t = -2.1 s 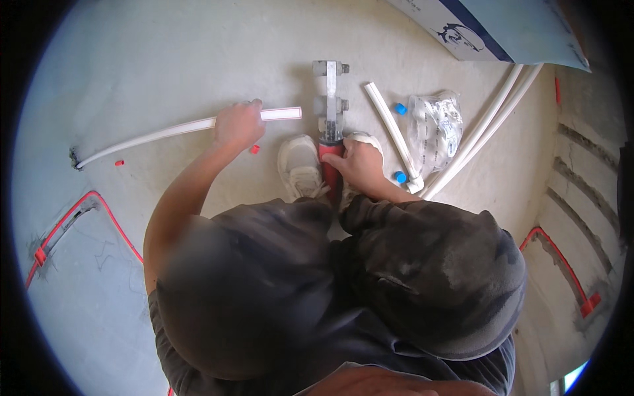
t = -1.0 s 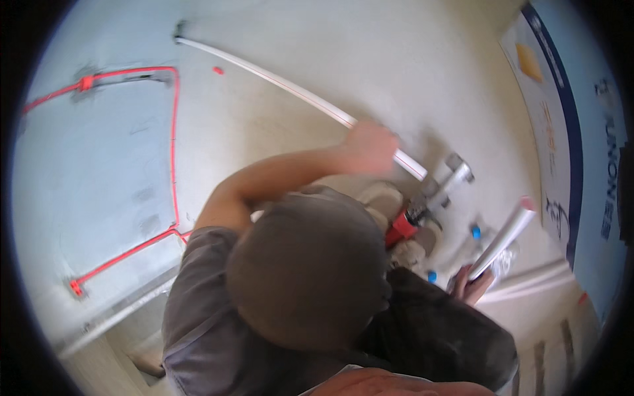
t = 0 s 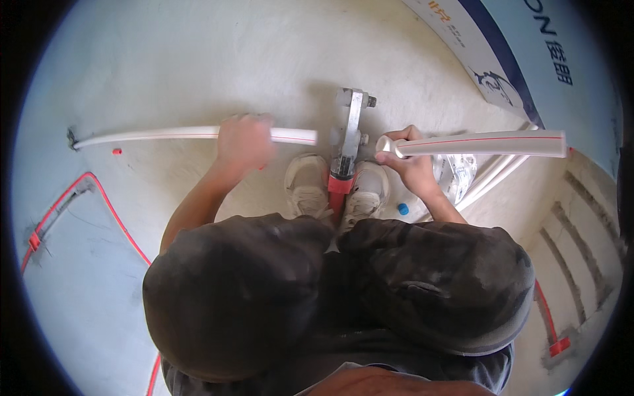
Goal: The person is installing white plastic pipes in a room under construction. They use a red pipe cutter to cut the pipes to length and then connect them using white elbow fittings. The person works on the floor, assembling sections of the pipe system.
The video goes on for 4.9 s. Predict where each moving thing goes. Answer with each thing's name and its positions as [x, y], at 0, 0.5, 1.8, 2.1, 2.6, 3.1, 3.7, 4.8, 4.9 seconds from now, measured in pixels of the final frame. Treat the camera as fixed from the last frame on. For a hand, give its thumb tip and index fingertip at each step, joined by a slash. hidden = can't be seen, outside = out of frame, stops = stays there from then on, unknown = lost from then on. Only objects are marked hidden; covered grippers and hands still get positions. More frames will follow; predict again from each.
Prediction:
long white pipe with red stripe: [193, 133] [182, 132] [193, 122] [201, 129] [205, 128] [204, 129] [209, 128] [206, 133] [206, 133]
short white pipe with elbow fitting: [474, 144] [371, 54] [487, 178] [461, 168] [453, 157] [451, 148] [454, 171] [441, 215] [440, 218]
left hand: [264, 136]/[263, 132] [266, 134]/[265, 132] [285, 129]/[267, 116] [281, 140]/[262, 132] [289, 140]/[270, 132] [290, 144]/[272, 137] [296, 145]/[277, 139] [293, 155]/[274, 148] [293, 155]/[274, 148]
right hand: [380, 156]/[392, 143] [309, 160]/[311, 151] [398, 161]/[403, 134] [374, 159]/[378, 141] [365, 158]/[372, 138] [365, 160]/[372, 144] [365, 169]/[368, 150] [366, 172]/[360, 161] [365, 173]/[359, 161]

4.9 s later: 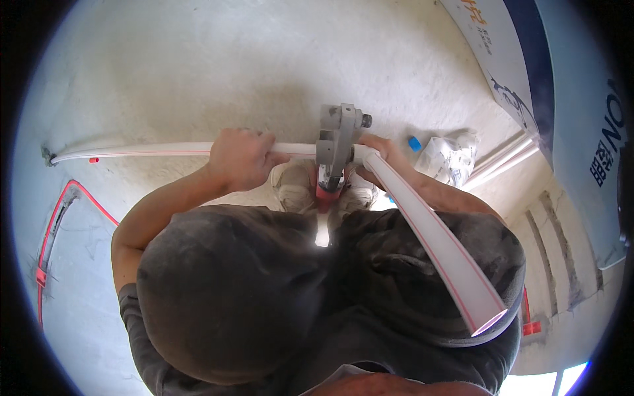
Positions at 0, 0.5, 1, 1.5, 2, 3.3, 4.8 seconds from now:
short white pipe with elbow fitting: [431, 232] [413, 233] [411, 231] [417, 225] [412, 197] [444, 170] [427, 124]
left hand: [282, 160]/[260, 153] [286, 157]/[262, 153] [287, 154]/[264, 150] [286, 153]/[263, 149] [288, 153]/[266, 148] [290, 155]/[269, 148] [291, 143]/[270, 137]
right hand: [359, 172]/[352, 158] [354, 167]/[352, 155] [352, 168]/[350, 155] [354, 168]/[350, 156] [352, 169]/[356, 157] [350, 174]/[353, 142] [353, 162]/[354, 131]

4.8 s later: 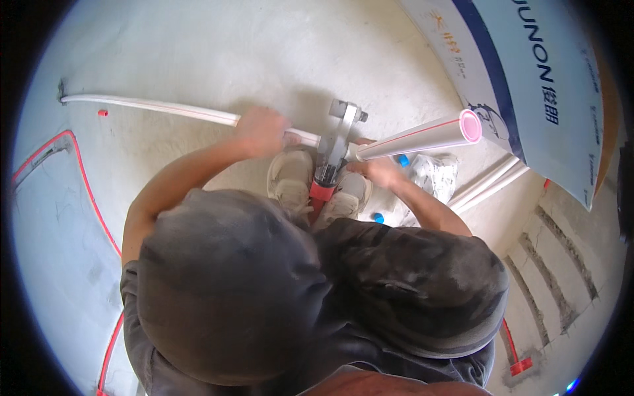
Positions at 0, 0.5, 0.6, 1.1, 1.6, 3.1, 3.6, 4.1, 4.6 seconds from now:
long white pipe with red stripe: [193, 112] [196, 112] [196, 111] [199, 111] [177, 81] [217, 100] [228, 101] [234, 104] [241, 104]
short white pipe with elbow fitting: [416, 140] [416, 165] [420, 165] [420, 167] [428, 188] [530, 257] [539, 283] [538, 282] [545, 262]
left hand: [296, 138]/[279, 131] [300, 144]/[284, 136] [303, 148]/[290, 137] [300, 148]/[284, 135] [250, 103]/[230, 90] [344, 151]/[317, 128] [348, 152]/[320, 126] [352, 150]/[330, 126] [344, 155]/[326, 128]
right hand: [348, 168]/[352, 144] [349, 169]/[352, 145] [351, 170]/[353, 143] [348, 168]/[352, 142] [352, 170]/[356, 148] [390, 189]/[411, 141] [389, 195]/[410, 143] [387, 180]/[407, 139] [384, 171]/[405, 124]

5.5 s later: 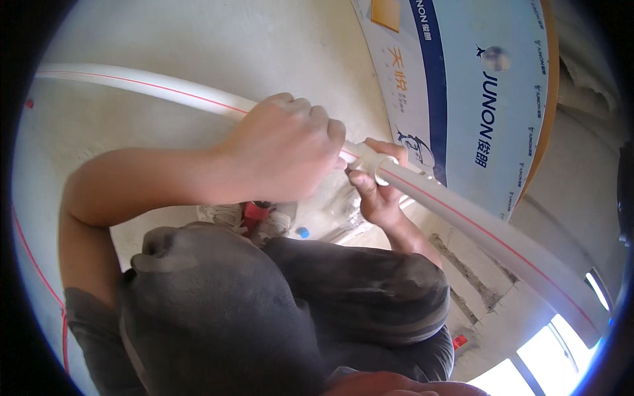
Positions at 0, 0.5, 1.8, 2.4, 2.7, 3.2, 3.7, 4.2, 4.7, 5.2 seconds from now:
long white pipe with red stripe: [203, 98] [207, 125] [215, 63] [226, 16] [224, 27] [194, 44] [210, 69] [202, 101] [204, 89] [214, 81]
short white pipe with elbow fitting: [490, 233] [461, 280] [493, 212] [486, 99] [499, 128] [501, 142] [501, 246] [471, 307] [447, 274] [450, 134]
left hand: [327, 163]/[309, 139] [158, 118]/[128, 104] [194, 69]/[159, 56] [172, 22]/outside [183, 37]/[156, 27] [195, 53]/[164, 46] [188, 77]/[151, 67] [183, 107]/[165, 73] [193, 100]/[179, 52] [206, 83]/[178, 76]
right hand: [351, 178]/[359, 151] [354, 207]/[381, 162] [360, 134]/[377, 110] [382, 105]/[391, 78] [371, 115]/[399, 85] [365, 128]/[392, 98] [379, 154]/[408, 136] [366, 179]/[402, 163] [368, 159]/[404, 146] [359, 152]/[362, 125]

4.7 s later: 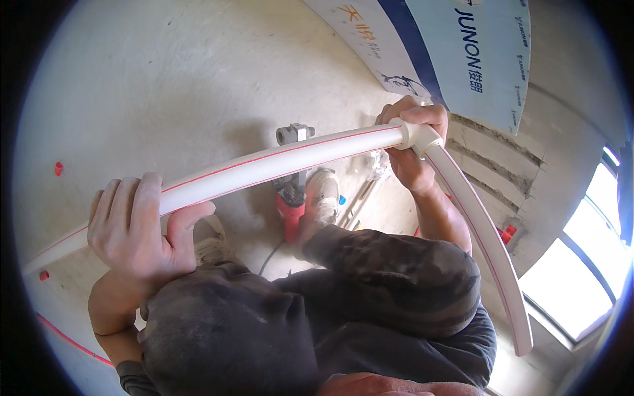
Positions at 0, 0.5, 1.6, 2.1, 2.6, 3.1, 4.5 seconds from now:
long white pipe with red stripe: [208, 186] [197, 149] [150, 110] [151, 158] [233, 240] [251, 247] hidden
short white pipe with elbow fitting: [480, 223] [439, 73] [498, 105] [483, 97] [552, 241] [549, 256] [590, 158]
left hand: [206, 200]/[158, 173] [192, 157]/[163, 170] [109, 177]/[92, 205] [133, 236]/[97, 253] [182, 276]/[146, 310] [187, 283]/[153, 320] unknown
right hand: [378, 141]/[407, 118] [363, 130]/[353, 101] [453, 142]/[469, 116] [432, 133]/[457, 95] [426, 181]/[463, 172] [422, 177]/[464, 171] [467, 113]/[513, 107]

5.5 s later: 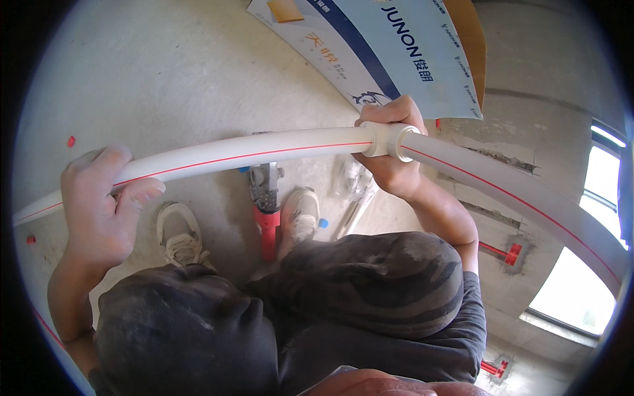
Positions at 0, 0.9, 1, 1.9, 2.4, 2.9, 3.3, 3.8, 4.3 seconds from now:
long white pipe with red stripe: [198, 158] [195, 166] [194, 167] [194, 169] [194, 167] [182, 161] [174, 151] [161, 141] [159, 142]
short white pipe with elbow fitting: [515, 188] [511, 207] [511, 212] [499, 213] [496, 216] [489, 204] [471, 192] [458, 168] [449, 171]
left hand: [149, 180]/[118, 182] [152, 186]/[123, 189] [153, 186]/[124, 189] [158, 185]/[128, 188] [159, 183]/[128, 184] [162, 176]/[133, 175] [170, 165]/[142, 163] [176, 149]/[145, 153] [173, 151]/[148, 148]
right hand: [349, 140]/[374, 120] [347, 152]/[362, 131] [347, 151]/[362, 131] [337, 152]/[350, 130] [336, 152]/[349, 133] [328, 145]/[341, 122] [323, 161]/[341, 108] [331, 136]/[373, 87] [322, 127]/[386, 89]

